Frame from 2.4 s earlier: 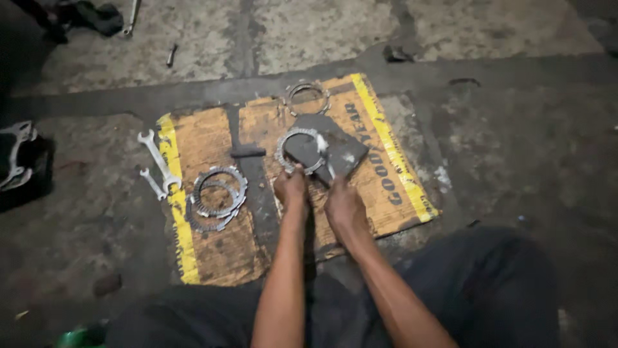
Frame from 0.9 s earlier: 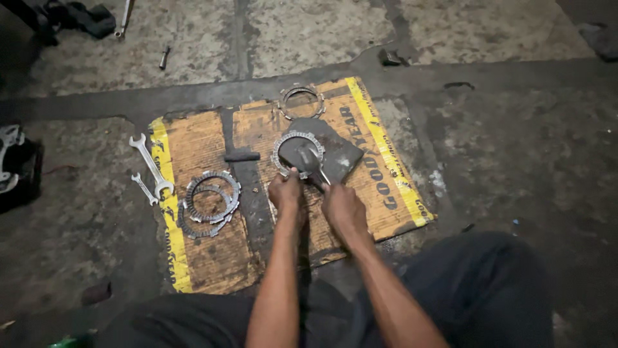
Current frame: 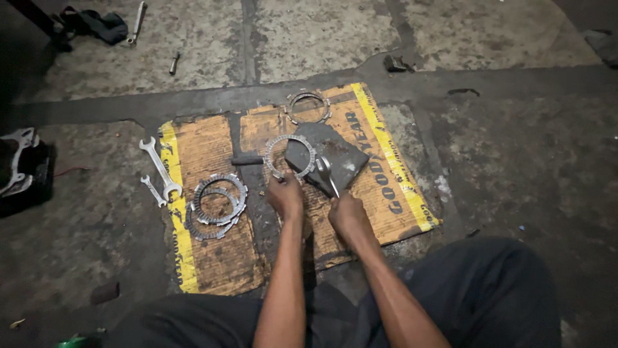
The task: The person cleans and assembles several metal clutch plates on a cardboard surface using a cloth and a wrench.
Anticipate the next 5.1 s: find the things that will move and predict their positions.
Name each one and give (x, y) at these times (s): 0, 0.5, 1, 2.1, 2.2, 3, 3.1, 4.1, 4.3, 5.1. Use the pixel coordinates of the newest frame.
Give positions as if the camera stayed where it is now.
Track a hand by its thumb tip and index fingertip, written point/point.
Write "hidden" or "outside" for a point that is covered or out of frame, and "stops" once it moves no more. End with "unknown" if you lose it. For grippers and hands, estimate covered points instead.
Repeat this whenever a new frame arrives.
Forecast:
large open-ended steel wrench: (335, 190) (333, 188) (346, 171) (347, 170) (344, 183) (345, 195) (353, 185) (316, 207) (331, 199) (362, 191)
toothed metal clutch plate ring: (290, 158) (299, 159) (302, 161) (302, 162) (302, 162) (304, 160) (302, 161) (266, 116) (309, 113) (309, 113)
left hand: (287, 171)/(283, 178) (289, 172)/(284, 179) (293, 175)/(287, 179) (293, 176)/(284, 180) (290, 176)/(285, 178) (293, 172)/(289, 179) (292, 173)/(289, 179) (244, 117)/(238, 119) (228, 136)/(226, 140) (216, 182)/(213, 177)
right hand: (334, 201)/(339, 202) (334, 193)/(336, 191) (342, 181)/(345, 182) (339, 182)/(343, 182) (336, 183)/(340, 183) (341, 196)/(348, 197) (352, 189)/(358, 192) (313, 215)/(323, 197) (326, 207)/(336, 188) (354, 197)/(367, 189)

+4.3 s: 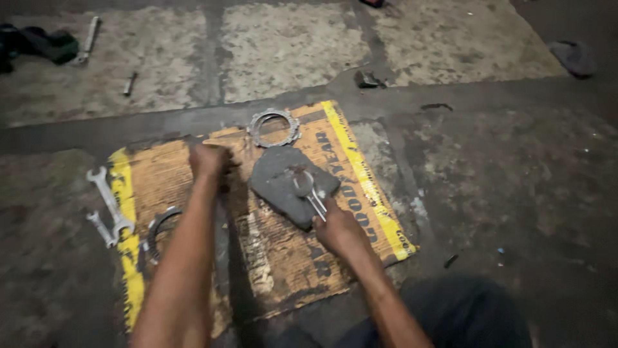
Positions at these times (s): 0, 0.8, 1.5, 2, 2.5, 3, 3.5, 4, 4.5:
large open-ended steel wrench: (322, 212) (352, 204) (353, 210) (354, 210) (349, 206) (350, 195) (364, 172) (348, 196) (352, 192)
toothed metal clutch plate ring: (174, 235) (220, 215) (221, 223) (217, 219) (267, 182) (303, 193) (300, 190) (298, 182) (294, 182)
left hand: (224, 151)/(222, 154) (212, 195)/(208, 191) (201, 191)/(197, 188) (197, 198)/(194, 191) (241, 162)/(238, 165) (292, 199)/(286, 200) (290, 194)/(281, 197) (290, 193)/(275, 189) (285, 192)/(273, 192)
right hand: (316, 219)/(327, 201) (344, 210)/(357, 203) (344, 214)/(352, 208) (344, 216)/(352, 208) (347, 211)/(348, 213) (350, 199)/(354, 193) (354, 194)/(357, 191) (354, 212)/(360, 212) (346, 198)/(348, 208)

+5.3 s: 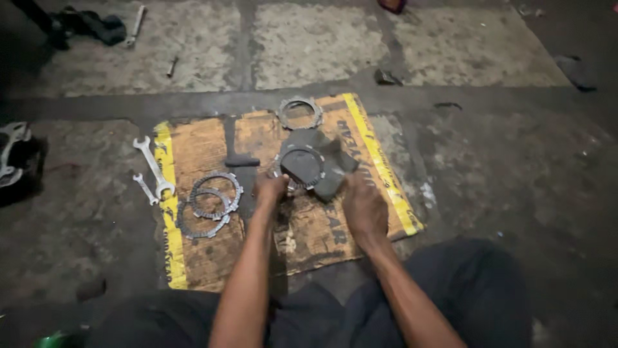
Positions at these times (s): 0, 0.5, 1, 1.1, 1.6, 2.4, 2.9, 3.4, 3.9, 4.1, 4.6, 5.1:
large open-ended steel wrench: (349, 180) (339, 196) (358, 166) (341, 192) (356, 172) (362, 189) (342, 186) (340, 180) (341, 195) (362, 163) (339, 185) (345, 180)
left hand: (288, 171)/(277, 174) (289, 172)/(279, 179) (289, 177)/(273, 178) (289, 174)/(274, 176) (287, 175)/(270, 177) (287, 181)/(287, 171) (293, 171)/(294, 186) (285, 173)/(277, 178) (285, 173)/(277, 176) (284, 172)/(276, 174) (287, 169)/(280, 174) (284, 173)/(274, 178)
right hand: (347, 181)/(351, 186) (344, 189)/(348, 193) (351, 185)/(352, 191) (346, 190)/(349, 197) (349, 186)/(347, 194) (355, 190)/(352, 197) (343, 195)/(349, 197) (340, 187)/(345, 192) (344, 187)/(347, 190) (351, 181)/(355, 181) (342, 187)/(349, 190) (339, 186)/(344, 194)

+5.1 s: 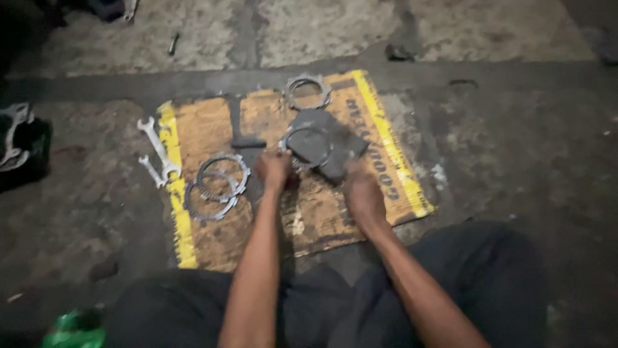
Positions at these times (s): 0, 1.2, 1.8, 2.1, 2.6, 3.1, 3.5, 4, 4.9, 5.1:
large open-ended steel wrench: (353, 164) (368, 147) (358, 155) (359, 157) (342, 175) (366, 156) (348, 179) (361, 156) (341, 176) (335, 176)
right hand: (347, 171)/(352, 179) (358, 165)/(362, 162) (356, 164)/(358, 170) (356, 162)/(366, 159) (347, 174)/(353, 180) (355, 167)/(359, 173) (349, 170)/(354, 177) (350, 163)/(356, 169) (342, 183)/(348, 188) (333, 180)/(339, 190)

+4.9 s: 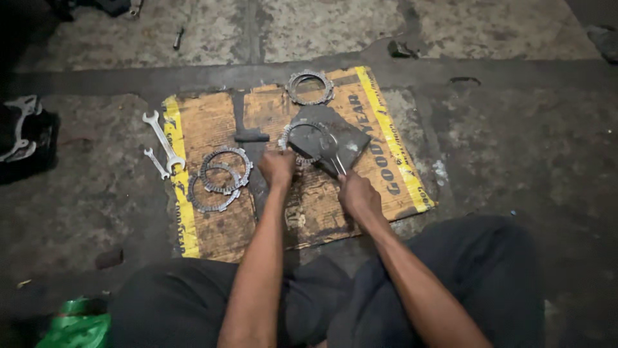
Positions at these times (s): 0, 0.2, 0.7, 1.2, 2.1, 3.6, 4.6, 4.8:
large open-ended steel wrench: (342, 172) (336, 173) (243, 256) (285, 209) (358, 147) (358, 164) (352, 169) (357, 162)
right hand: (343, 179)/(349, 184) (335, 176)/(340, 186) (243, 265)/(235, 275) (276, 208)/(268, 209) (355, 148)/(353, 144) (357, 162)/(365, 168) (349, 168)/(358, 176) (356, 162)/(364, 175)

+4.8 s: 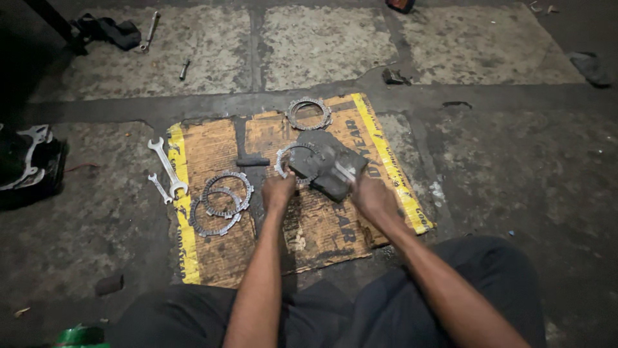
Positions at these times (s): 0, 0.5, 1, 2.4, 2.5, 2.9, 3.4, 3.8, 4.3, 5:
large open-ended steel wrench: (352, 181) (347, 154) (349, 183) (347, 182) (352, 170) (360, 159) (351, 182) (349, 183) (360, 146) (364, 138)
left hand: (292, 172)/(284, 181) (294, 172)/(285, 180) (293, 171)/(285, 179) (291, 172)/(283, 180) (291, 173)/(284, 181) (289, 172)/(269, 168) (294, 170)/(285, 179) (294, 172)/(292, 181) (292, 175)/(279, 174) (293, 173)/(284, 179)
right hand: (351, 181)/(360, 193) (348, 167)/(353, 170) (350, 174)/(354, 172) (352, 175)/(351, 174) (353, 169)/(355, 173) (358, 164)/(361, 174) (350, 172)/(354, 179) (351, 174)/(360, 181) (350, 165)/(355, 171) (358, 159)/(358, 164)

